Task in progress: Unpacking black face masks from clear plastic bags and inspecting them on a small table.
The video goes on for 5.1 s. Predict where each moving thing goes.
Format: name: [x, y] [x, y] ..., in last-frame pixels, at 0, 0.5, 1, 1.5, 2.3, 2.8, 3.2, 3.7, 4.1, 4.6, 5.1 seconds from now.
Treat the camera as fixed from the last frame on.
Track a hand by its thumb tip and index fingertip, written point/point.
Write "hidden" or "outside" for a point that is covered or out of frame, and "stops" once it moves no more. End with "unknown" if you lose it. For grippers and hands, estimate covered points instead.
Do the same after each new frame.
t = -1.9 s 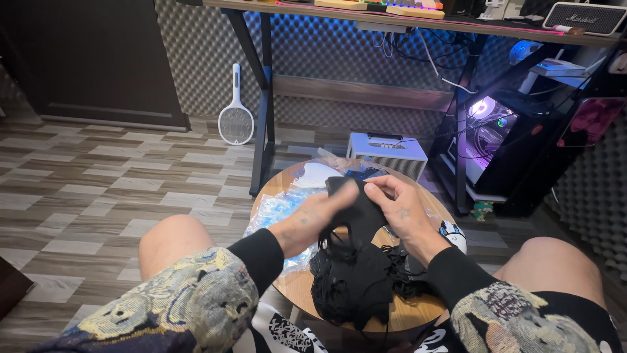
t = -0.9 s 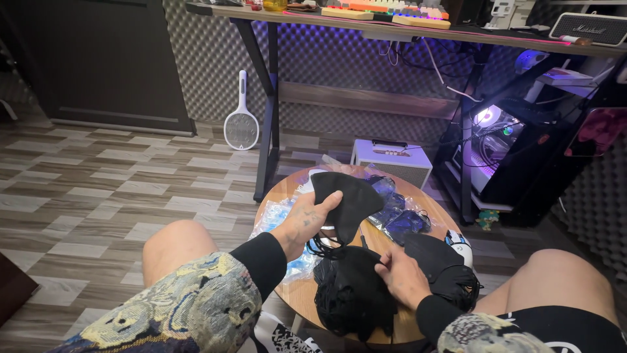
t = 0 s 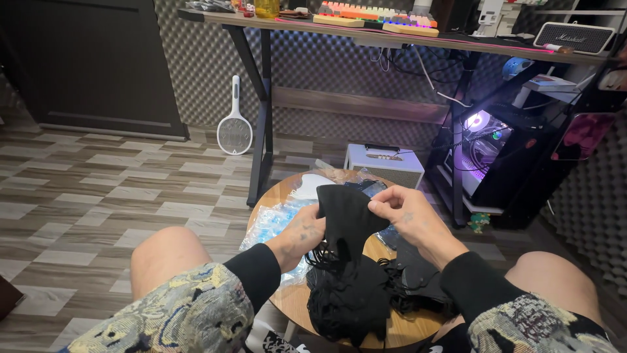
stack of black face masks: [343, 216] [351, 216] [356, 218] [356, 214] [348, 203] [349, 202] [346, 204] [328, 204] [339, 219] [351, 221] [358, 224]
black face mask: [355, 292] [355, 292] [355, 292] [355, 292] [355, 292] [355, 292] [351, 289] [369, 284] [348, 230] [358, 221] hidden
left hand: [352, 210]/[350, 219] [346, 172]/[347, 200] [338, 180]/[338, 182] [341, 169]/[342, 177] [342, 195]/[347, 200] [343, 194]/[348, 198] [341, 195]/[346, 200] [324, 196]/[324, 200] [340, 216]/[339, 222] [354, 192]/[353, 216] [349, 180]/[349, 191]
right hand: [370, 206]/[371, 203] [374, 208]/[376, 203] [381, 199]/[369, 198] [379, 198]/[369, 197] [363, 285]/[372, 273] [363, 290]/[374, 262] [364, 292]/[384, 266] [387, 263]/[392, 265] [368, 224]/[372, 223] [375, 213]/[379, 212] [376, 201]/[368, 205]

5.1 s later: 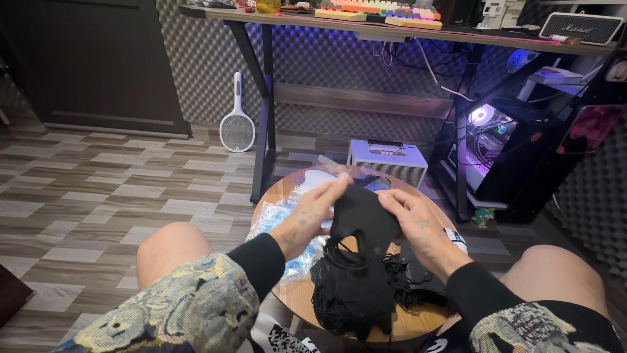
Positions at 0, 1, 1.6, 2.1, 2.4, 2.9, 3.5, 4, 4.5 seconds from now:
stack of black face masks: [362, 219] [357, 210] [342, 198] [336, 200] [328, 204] [352, 210] [359, 210] [361, 215] [363, 222]
black face mask: [358, 292] [358, 292] [358, 292] [358, 287] [367, 277] [362, 210] [364, 208] hidden hidden
left hand: [352, 174]/[352, 185] [363, 201]/[360, 209] [336, 190]/[339, 190] [329, 192]/[332, 191] [329, 195]/[324, 199] [363, 203]/[362, 213] [354, 188]/[361, 209] [360, 196]/[358, 206] [364, 214]/[353, 212]
right hand: [380, 195]/[372, 199] [379, 182]/[370, 185] [369, 284]/[379, 266] [376, 265]/[378, 263] [368, 240]/[367, 238] [367, 187]/[371, 185] [374, 185]/[378, 183] [372, 195]/[372, 198] [374, 210]/[375, 225]

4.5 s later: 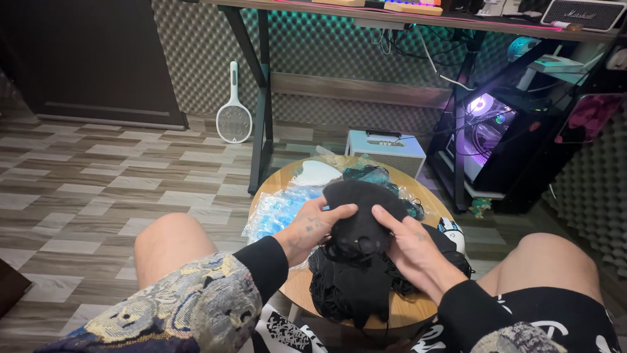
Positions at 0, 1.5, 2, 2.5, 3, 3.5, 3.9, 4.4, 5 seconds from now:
stack of black face masks: [362, 213] [333, 189] [349, 197] [361, 195] [401, 235] [403, 240] [401, 240] [401, 238] [400, 209]
black face mask: [355, 286] [360, 241] [358, 197] hidden hidden hidden hidden hidden hidden
clear plastic bag: hidden hidden hidden hidden [293, 221] [293, 221] [287, 219] [303, 212] [358, 187]
left hand: [363, 205]/[352, 203] [334, 181]/[331, 184] [350, 178]/[353, 185] [358, 177]/[352, 179] [310, 218]/[295, 215] [272, 244]/[270, 244] [262, 248]/[262, 252] [294, 198]/[294, 195] [345, 188]/[346, 181]
right hand: [373, 200]/[374, 215] [380, 215]/[382, 216] [377, 186]/[380, 183] [363, 181]/[366, 183] [387, 216]/[400, 229] [395, 225]/[407, 241] [399, 226]/[412, 244] [398, 219]/[397, 233] [405, 193]/[403, 200]

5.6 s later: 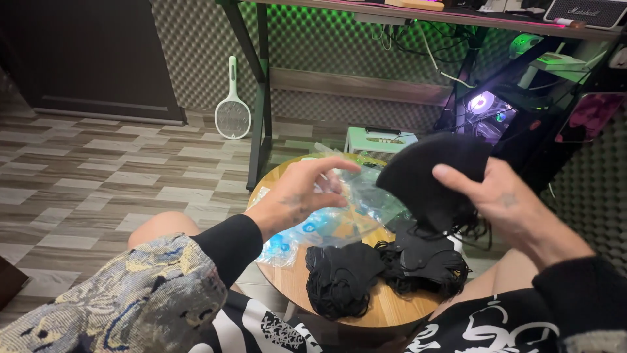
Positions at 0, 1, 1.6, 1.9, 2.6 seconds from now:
stack of black face masks: [436, 179] [443, 162] [402, 207] [392, 218] [375, 207]
clear plastic bag: [351, 204] [358, 217] [353, 226] [352, 231] [378, 206]
left hand: [344, 205]/[358, 176] [361, 199]/[371, 160] [377, 210]/[383, 166] [379, 214]/[386, 172] [376, 195]/[377, 187]
right hand: [435, 173]/[428, 166] [439, 153]/[430, 157] [390, 209]/[403, 207] [394, 206]/[391, 216] [383, 190]/[376, 188]

